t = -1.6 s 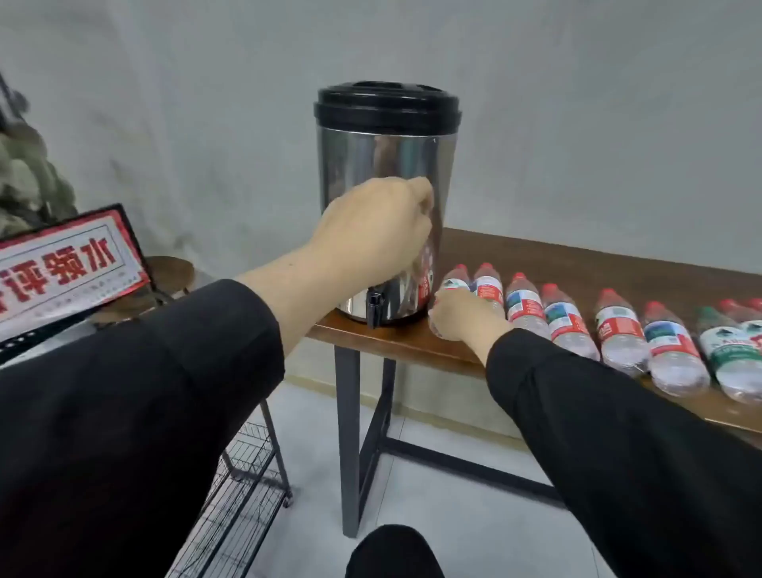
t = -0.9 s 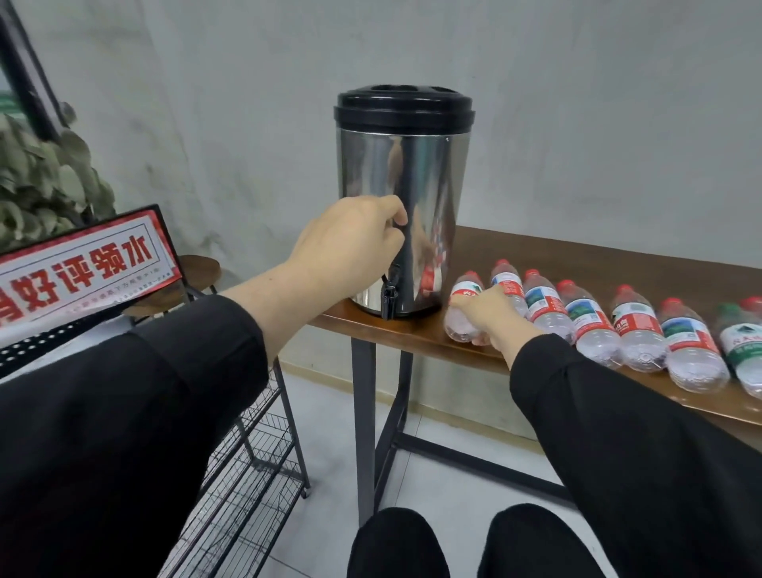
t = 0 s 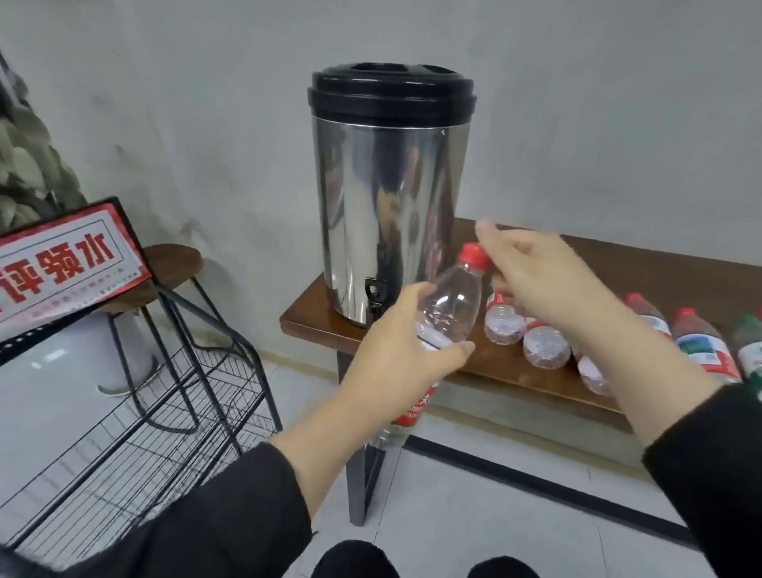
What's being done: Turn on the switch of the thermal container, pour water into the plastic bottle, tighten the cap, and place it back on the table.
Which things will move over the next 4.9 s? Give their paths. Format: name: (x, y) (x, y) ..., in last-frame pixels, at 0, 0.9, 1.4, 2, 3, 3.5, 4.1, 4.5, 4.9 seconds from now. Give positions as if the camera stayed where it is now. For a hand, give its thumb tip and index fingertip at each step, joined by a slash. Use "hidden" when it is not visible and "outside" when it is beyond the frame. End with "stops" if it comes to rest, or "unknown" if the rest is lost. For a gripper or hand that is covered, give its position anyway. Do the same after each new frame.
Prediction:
clear plastic bottle with red and white label: (427, 346) (359, 436) (357, 405) (367, 401) (373, 399) stops
red bottle cap: (475, 256) (418, 277) hidden hidden (451, 338) (452, 333) (444, 332) stops
black tap lever: (376, 290) (376, 290) (375, 284) (375, 302) (373, 316) stops
left hand: (473, 338)/(437, 281) (384, 431)/(366, 389) (382, 394)/(359, 360) (389, 392)/(365, 357) (394, 393)/(368, 360) stops
right hand: (476, 220)/(494, 275) (411, 255)/(402, 280) (359, 296)/(385, 293) (370, 302)/(372, 293) (450, 330)/(445, 325) (431, 335)/(442, 326) (425, 335)/(436, 321) (426, 328)/(441, 333) (424, 330)/(437, 325)

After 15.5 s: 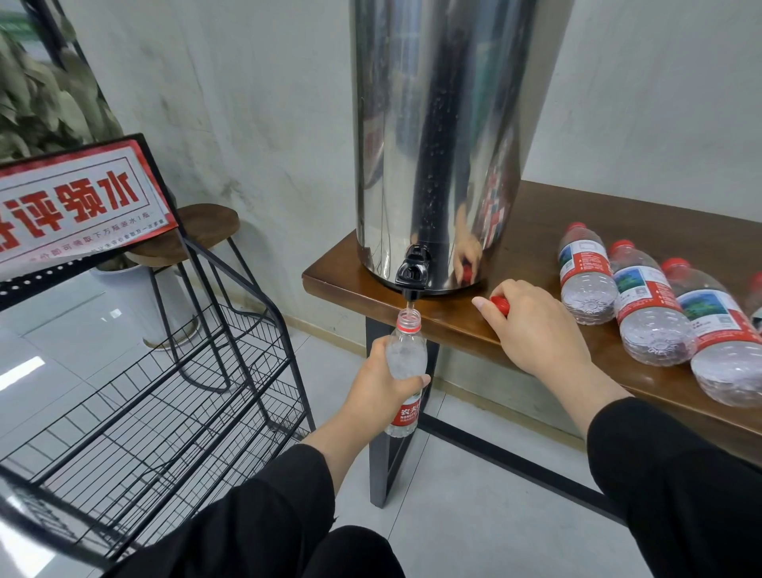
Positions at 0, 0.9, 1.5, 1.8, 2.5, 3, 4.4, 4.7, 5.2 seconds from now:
clear plastic bottle with red and white label: (405, 373) (406, 373) (406, 373) (405, 373) (406, 370) (407, 371) (461, 414) (495, 467) (524, 544)
red bottle cap: (499, 305) (499, 305) (500, 304) (512, 296) (448, 286) (438, 288) (535, 331) (581, 366) (623, 436)
black tap lever: (412, 273) (412, 273) (412, 273) (412, 273) (413, 274) (411, 273) (419, 235) stops
left hand: (429, 376)/(400, 338) (430, 377)/(401, 338) (429, 376)/(400, 338) (428, 376)/(400, 338) (429, 373)/(401, 338) (430, 374)/(402, 337) (496, 439)/(464, 369) (550, 503)/(509, 404) outside/(563, 465)
right hand: (475, 300)/(494, 299) (474, 300)/(492, 297) (475, 301)/(492, 297) (489, 290)/(488, 289) (403, 295)/(392, 248) (399, 284)/(387, 249) (495, 371)/(515, 333) (539, 434)/(565, 377) (563, 537)/(523, 431)

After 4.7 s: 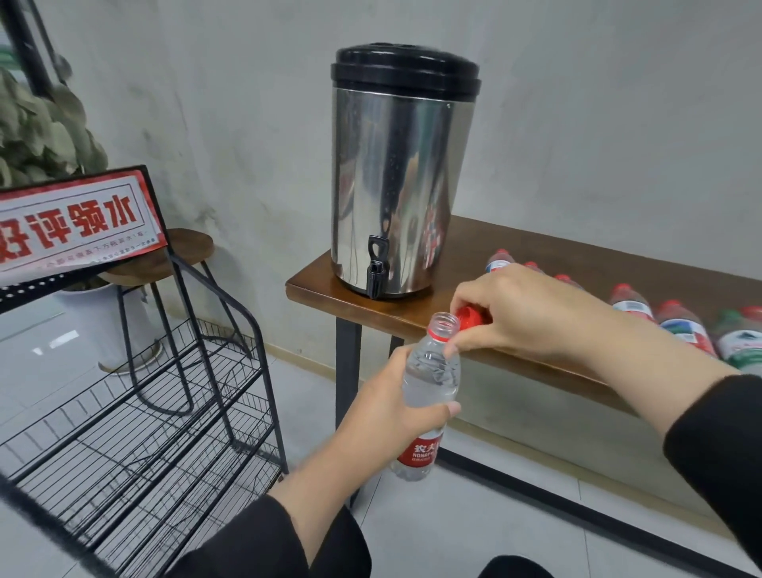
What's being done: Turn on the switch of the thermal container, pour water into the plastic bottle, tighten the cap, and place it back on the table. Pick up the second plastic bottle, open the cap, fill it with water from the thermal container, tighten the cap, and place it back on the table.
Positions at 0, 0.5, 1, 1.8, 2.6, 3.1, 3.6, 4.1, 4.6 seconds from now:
clear plastic bottle with red and white label: (427, 399) (440, 428) (434, 441) (441, 440) (437, 384) (467, 245) (464, 235) stops
clear plastic bottle with red label and mountain picture: (499, 265) (499, 265) (499, 265) (499, 265) (499, 265) (499, 265) (499, 265) (499, 265) (492, 290)
red bottle cap: (469, 317) (479, 340) (470, 363) (476, 338) (473, 292) (497, 173) (484, 178) stops
left hand: (456, 406)/(434, 351) (483, 440)/(455, 366) (480, 453)/(448, 379) (484, 435)/(455, 374) (483, 377)/(447, 325) (447, 288)/(438, 262) (458, 296)/(458, 290) (479, 289)/(473, 285) (486, 295)/(483, 278)
right hand: (441, 346)/(460, 322) (436, 362)/(430, 340) (447, 337)/(459, 360) (440, 333)/(461, 346) (432, 288)/(462, 301) (468, 181)/(497, 193) (464, 184)/(483, 186) (517, 176)/(516, 196) (488, 269)/(495, 267)

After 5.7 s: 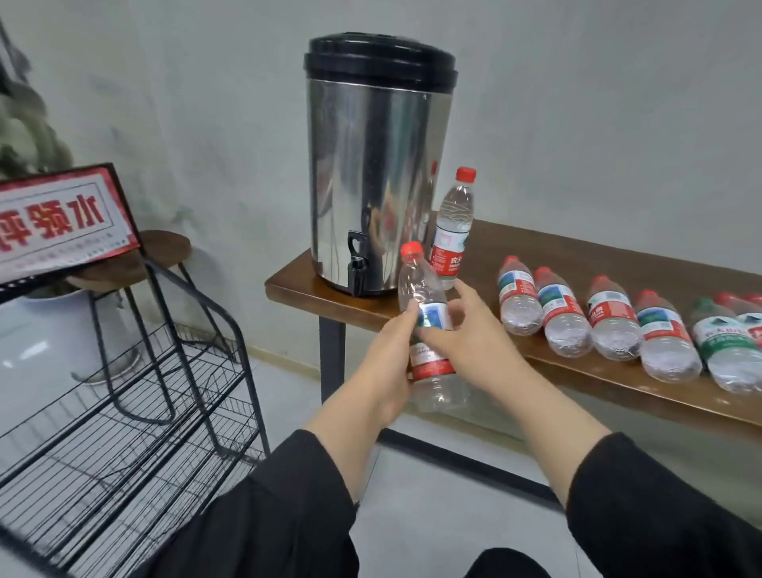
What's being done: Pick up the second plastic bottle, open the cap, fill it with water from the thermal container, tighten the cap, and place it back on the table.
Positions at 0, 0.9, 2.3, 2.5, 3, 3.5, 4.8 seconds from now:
clear plastic bottle with red label and mountain picture: (429, 334) (364, 421) (334, 350) (338, 349) (342, 345) (344, 346) (349, 345)
red bottle cap: (412, 250) (386, 314) hidden hidden hidden (468, 308) (464, 310)
black tap lever: (357, 243) (357, 243) (361, 244) (356, 263) (358, 273) stops
left hand: (417, 305)/(433, 314) (389, 410)/(374, 370) (366, 352)/(345, 326) (370, 350)/(348, 326) (373, 352)/(350, 325) (370, 359)/(349, 332) (374, 359)/(351, 330)
right hand: (417, 328)/(448, 274) (365, 307)/(376, 325) (341, 238)/(360, 245) (352, 272)/(356, 268) (434, 286)/(430, 288) (435, 298)/(440, 294) (436, 294)/(446, 312)

